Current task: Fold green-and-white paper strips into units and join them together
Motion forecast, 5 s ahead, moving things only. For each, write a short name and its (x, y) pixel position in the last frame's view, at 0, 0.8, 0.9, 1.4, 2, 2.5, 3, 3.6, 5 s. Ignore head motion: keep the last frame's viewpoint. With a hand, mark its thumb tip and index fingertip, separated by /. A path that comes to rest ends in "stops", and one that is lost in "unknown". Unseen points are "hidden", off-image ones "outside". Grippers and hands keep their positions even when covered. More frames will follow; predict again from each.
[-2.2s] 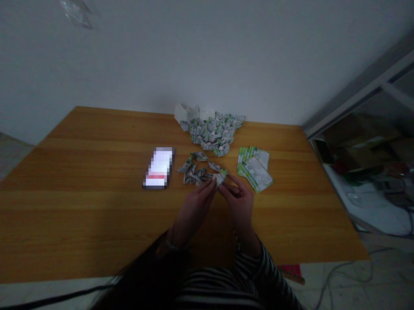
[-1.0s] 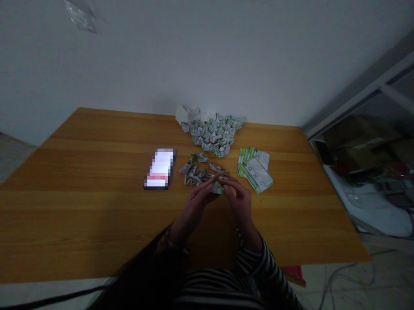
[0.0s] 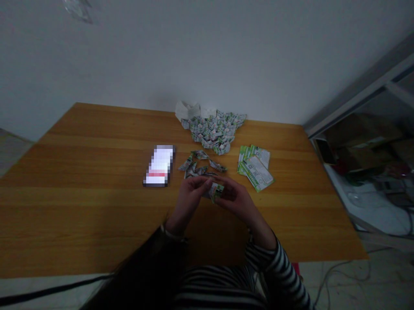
green-and-white folded paper unit: (215, 189) (224, 191) (224, 189) (208, 178) (218, 190) (218, 188) (223, 190) stops
left hand: (214, 181)/(216, 184) (219, 196)/(221, 197) (218, 195)/(220, 195) (208, 175)/(204, 166) (220, 199)/(221, 191) (219, 200)/(220, 196) (219, 199)/(220, 200) (218, 185)/(215, 177) (214, 190)/(215, 188)
right hand: (214, 200)/(213, 178) (215, 202)/(214, 182) (215, 199)/(215, 181) (224, 193)/(217, 180) (220, 196)/(218, 183) (222, 193)/(220, 182) (220, 202)/(218, 182) (222, 194)/(219, 180) (225, 192)/(228, 192)

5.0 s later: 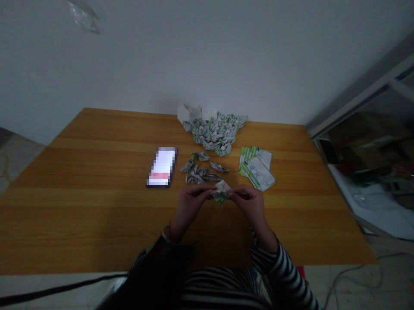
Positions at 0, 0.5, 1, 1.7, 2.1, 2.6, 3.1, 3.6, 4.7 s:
green-and-white folded paper unit: (221, 192) (219, 188) (220, 191) (225, 189) (226, 193) (229, 198) (224, 193) (223, 188) (225, 189)
left hand: (215, 191)/(216, 189) (215, 183)/(210, 180) (221, 185)/(226, 197) (224, 196)/(222, 181) (216, 192)/(221, 190) (224, 207)/(230, 197) (220, 196)/(221, 189) (216, 191)/(218, 192) (225, 194)/(230, 200)
right hand: (226, 193)/(229, 193) (226, 184)/(231, 179) (223, 184)/(215, 175) (235, 191)/(230, 187) (232, 196)/(230, 191) (238, 198)/(235, 197) (232, 198)/(230, 198) (229, 195)/(228, 199) (226, 184)/(224, 178)

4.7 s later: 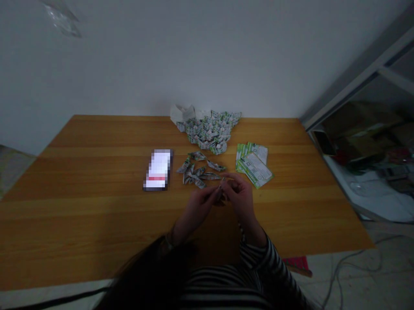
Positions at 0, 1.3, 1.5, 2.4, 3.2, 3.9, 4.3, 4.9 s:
green-and-white folded paper unit: (221, 187) (219, 186) (217, 188) (214, 184) (220, 187) (219, 190) (219, 195) (221, 200)
left hand: (222, 192)/(228, 198) (219, 185)/(222, 182) (216, 186)/(222, 182) (214, 186)/(213, 172) (214, 195)/(211, 190) (209, 193)/(209, 196) unknown
right hand: (222, 182)/(220, 176) (219, 186)/(219, 182) (218, 186)/(217, 183) (214, 181)/(213, 181) (231, 182)/(231, 186) (222, 196)/(224, 198) (221, 197)/(219, 185) (221, 197)/(219, 191)

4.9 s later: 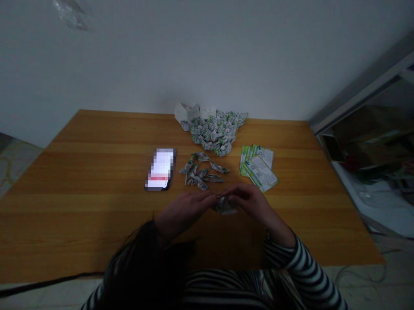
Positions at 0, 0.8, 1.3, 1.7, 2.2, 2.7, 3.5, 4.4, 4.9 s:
green-and-white folded paper unit: (224, 205) (225, 216) (219, 196) (216, 193) (217, 183) (219, 179) (219, 189) (218, 198) (220, 198)
left hand: (208, 205)/(215, 207) (214, 214)/(223, 217) (210, 195)/(216, 194) (213, 194)/(215, 194) (211, 192)/(213, 184) (211, 185)/(214, 176) (215, 189)/(218, 186) (218, 198)/(222, 195) (211, 198)/(217, 197)
right hand: (225, 202)/(222, 195) (224, 212)/(216, 204) (222, 194)/(220, 185) (216, 193)/(219, 187) (214, 186)/(216, 180) (216, 181)/(219, 173) (221, 186)/(216, 181) (224, 195)/(219, 189) (218, 198)/(215, 197)

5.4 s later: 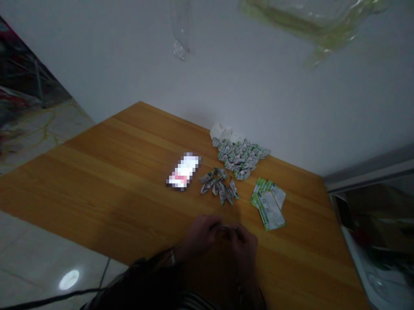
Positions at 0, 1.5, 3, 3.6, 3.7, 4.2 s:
green-and-white folded paper unit: (226, 229) (245, 218) (239, 208) (234, 206) (233, 207) (229, 206)
green-and-white folded paper unit: (206, 177) (207, 175) (222, 197) (228, 202) stops
left hand: (219, 227)/(218, 235) (205, 182)/(206, 181) (221, 197)/(224, 187) (226, 202)/(230, 194) stops
right hand: (229, 227)/(225, 230) (245, 223)/(249, 208) (243, 207)/(244, 207) (236, 207)/(236, 204) (235, 207)/(235, 204) (230, 207)/(230, 203)

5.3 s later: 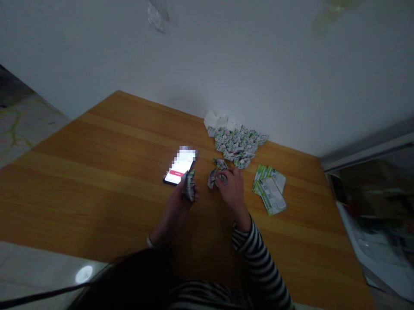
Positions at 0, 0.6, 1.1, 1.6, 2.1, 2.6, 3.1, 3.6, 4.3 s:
green-and-white folded paper unit: (191, 185) (191, 187) (201, 184) (206, 183) (210, 184) (217, 188) (193, 183) (193, 181) (192, 178)
green-and-white folded paper unit: (188, 185) (189, 185) (198, 182) (204, 182) (208, 183) (214, 187) (191, 180) (191, 179) (190, 177)
green-and-white folded paper unit: (212, 178) (209, 177) (212, 185) (217, 186) (219, 187) (221, 187) (195, 185) (195, 183) (194, 181)
left hand: (187, 180)/(191, 177) (190, 180)/(195, 176) (201, 185)/(205, 180) (210, 188)/(211, 177) (213, 191)/(215, 179) (219, 197)/(218, 179) (196, 184)/(200, 184) (193, 180)/(199, 182) (193, 178)/(198, 179)
right hand: (219, 178)/(218, 175) (211, 178)/(214, 178) (214, 187)/(215, 188) (217, 187)/(217, 184) (219, 189)/(219, 185) (217, 195)/(215, 193) (220, 173)/(217, 171) (221, 162)/(221, 164) (218, 163)/(217, 160)

